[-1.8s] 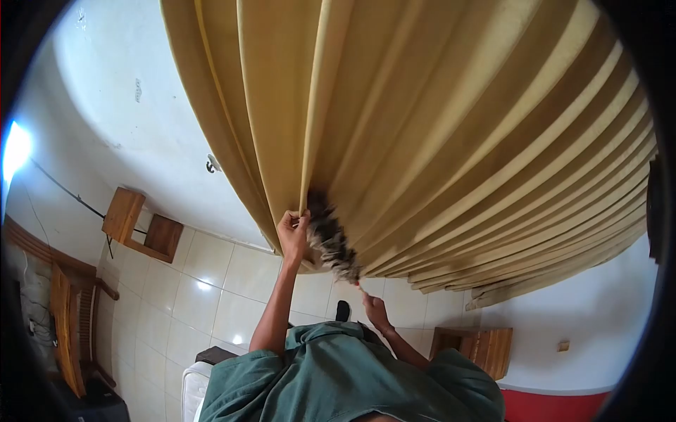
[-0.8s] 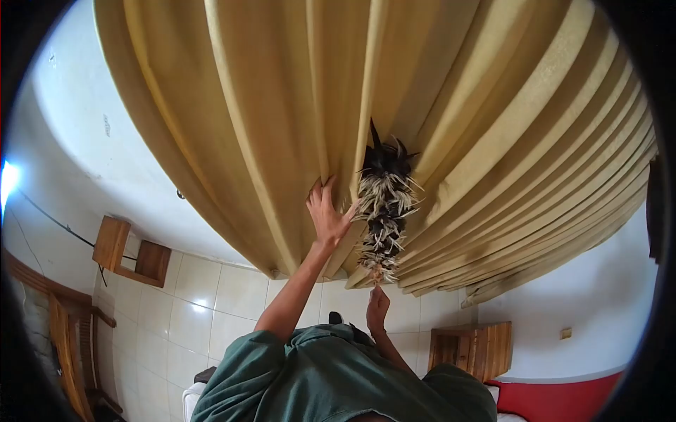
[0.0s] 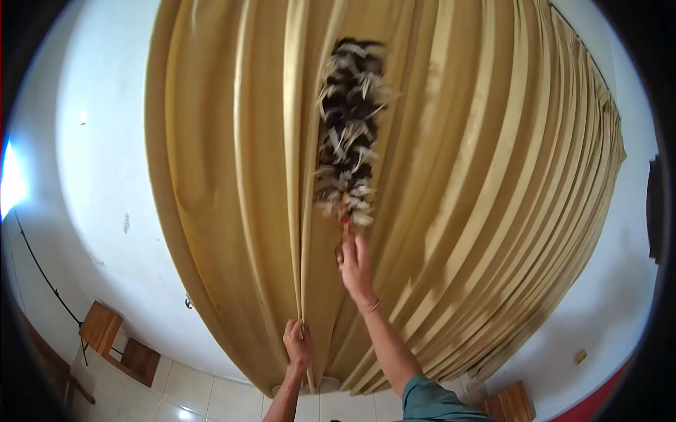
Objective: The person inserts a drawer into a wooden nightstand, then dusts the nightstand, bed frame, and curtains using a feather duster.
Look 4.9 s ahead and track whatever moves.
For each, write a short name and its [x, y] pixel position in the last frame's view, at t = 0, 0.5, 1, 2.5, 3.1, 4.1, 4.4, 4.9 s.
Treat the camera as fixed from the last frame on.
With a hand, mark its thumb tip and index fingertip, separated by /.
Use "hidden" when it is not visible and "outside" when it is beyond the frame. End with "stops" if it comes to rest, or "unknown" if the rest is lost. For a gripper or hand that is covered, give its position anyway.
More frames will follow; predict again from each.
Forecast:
black and white feather duster: [349, 143] [326, 178] outside outside outside [385, 26] [325, 253] [333, 198]
golden pleated curtain: [380, 185] [387, 160] [382, 160] [381, 158] [383, 158] [390, 166] [378, 163] [374, 212]
left hand: [305, 324]/[304, 325] [299, 323]/[289, 320] [302, 328]/[295, 330] stops
right hand: [346, 239]/[338, 236] [320, 276]/[312, 267] [371, 57]/[358, 65] outside outside [370, 122]/[360, 127] [327, 310]/[326, 301] [331, 281]/[327, 281]

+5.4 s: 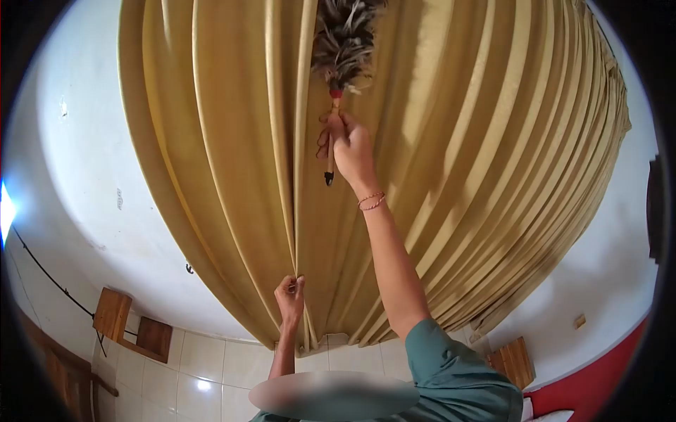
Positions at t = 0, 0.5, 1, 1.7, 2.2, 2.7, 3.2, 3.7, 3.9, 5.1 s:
black and white feather duster: [343, 46] [360, 23] outside outside [345, 201] [314, 161] [336, 337] [320, 310] [345, 364] [360, 240]
golden pleated curtain: [364, 158] [381, 133] [377, 104] [381, 109] [366, 155] [370, 217] [354, 233] [352, 245] [346, 245] [351, 214]
left hand: [301, 277]/[300, 282] [300, 279]/[299, 285] [300, 280]/[299, 286] [300, 286]/[298, 289] [304, 285]/[304, 288] [308, 280]/[306, 287] [307, 278]/[304, 281] [305, 280]/[303, 283] [299, 279]/[296, 283] [299, 236]/[274, 220]
right hand: [332, 130]/[324, 144] [339, 124]/[333, 137] outside outside [330, 277]/[325, 286] [327, 244]/[323, 239] [360, 366]/[362, 373] [344, 352]/[338, 344] [366, 375]/[367, 376] [390, 306]/[387, 311]

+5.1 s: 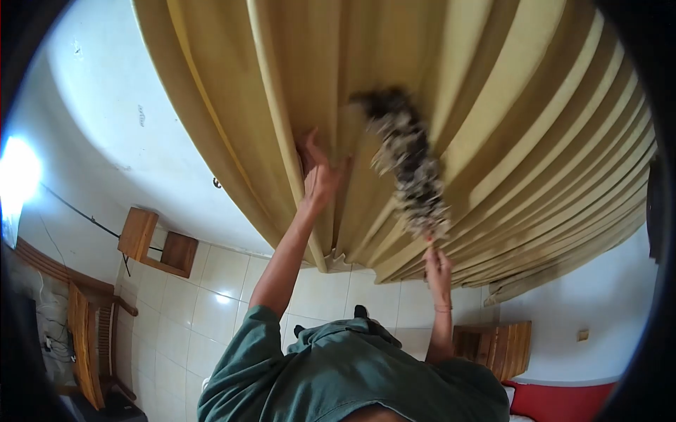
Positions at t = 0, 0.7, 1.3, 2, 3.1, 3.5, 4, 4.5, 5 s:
black and white feather duster: [410, 169] [366, 295] [352, 213] [379, 200] [377, 260] [350, 272] [329, 217] [329, 159] [366, 279]
golden pleated curtain: [407, 137] [423, 121] [422, 174] [422, 185] [418, 178] [425, 185] [429, 177] [429, 177] [379, 195]
left hand: [342, 153]/[313, 131] [301, 175]/[297, 167] [326, 192]/[317, 196] [336, 207]/[330, 206] [300, 233]/[297, 234] [297, 251]/[290, 250] [311, 304]/[309, 303] [353, 316]/[352, 317] [409, 318]/[408, 318]
right hand: [428, 253]/[423, 257] [382, 310]/[389, 315] [370, 275]/[372, 272] [383, 267]/[381, 270] [395, 271]/[400, 272] [394, 292]/[397, 294] [383, 252]/[386, 253] [359, 224]/[357, 226] [389, 289]/[393, 290]

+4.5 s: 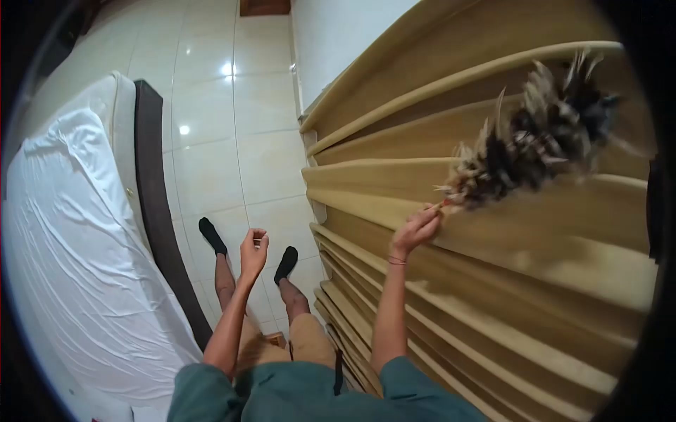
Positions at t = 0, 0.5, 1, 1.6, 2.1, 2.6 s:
black and white feather duster: [523, 148] [312, 224] [387, 155] [283, 208] [368, 154] [283, 188]
golden pleated curtain: [486, 211] [435, 215] [425, 209] [436, 212] [436, 209] [431, 212]
left hand: [266, 238]/[264, 235] [284, 301]/[282, 299] [287, 283]/[286, 281] [272, 285]/[272, 283] [286, 278]/[285, 276] [282, 287]/[282, 285]
right hand: [428, 211]/[421, 208] [309, 259]/[310, 263] [342, 225]/[335, 227] [300, 249]/[300, 254] [337, 201]/[333, 207] [303, 234]/[302, 239]

